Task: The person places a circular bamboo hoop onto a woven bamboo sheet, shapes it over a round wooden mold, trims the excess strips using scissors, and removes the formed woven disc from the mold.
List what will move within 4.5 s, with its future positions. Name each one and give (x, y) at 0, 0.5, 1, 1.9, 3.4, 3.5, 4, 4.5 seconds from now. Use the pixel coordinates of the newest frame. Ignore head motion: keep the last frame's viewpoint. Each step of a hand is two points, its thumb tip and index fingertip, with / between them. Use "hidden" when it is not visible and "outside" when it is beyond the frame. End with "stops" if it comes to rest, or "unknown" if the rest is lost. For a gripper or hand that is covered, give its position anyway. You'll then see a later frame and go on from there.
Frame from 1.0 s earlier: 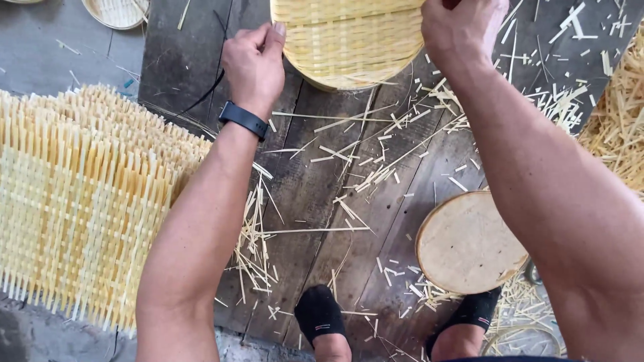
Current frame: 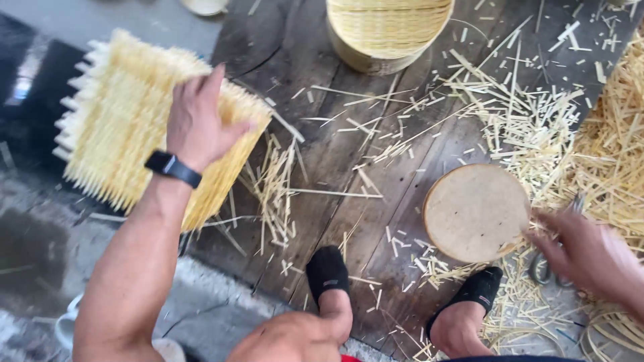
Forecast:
square woven bamboo sheet: (131, 121) (111, 180) (103, 167) (467, 252) (507, 260) (541, 286) (519, 272) (519, 272)
circular bamboo hoop: (528, 350) (528, 350) (528, 350) (528, 350) outside outside (572, 344) outside
round wooden mold: (476, 213) (478, 215) (456, 210) hidden hidden hidden hidden hidden
left hand: (251, 127)/(217, 73) (160, 220)/(122, 186) (104, 217)/(92, 197) (405, 229)/(386, 207) (482, 289)/(507, 252) (523, 309)/(547, 273) outside outside
right hand: (526, 231)/(532, 214) (495, 260)/(484, 254) (489, 283)/(475, 272) (502, 272)/(504, 265) outside outside outside outside

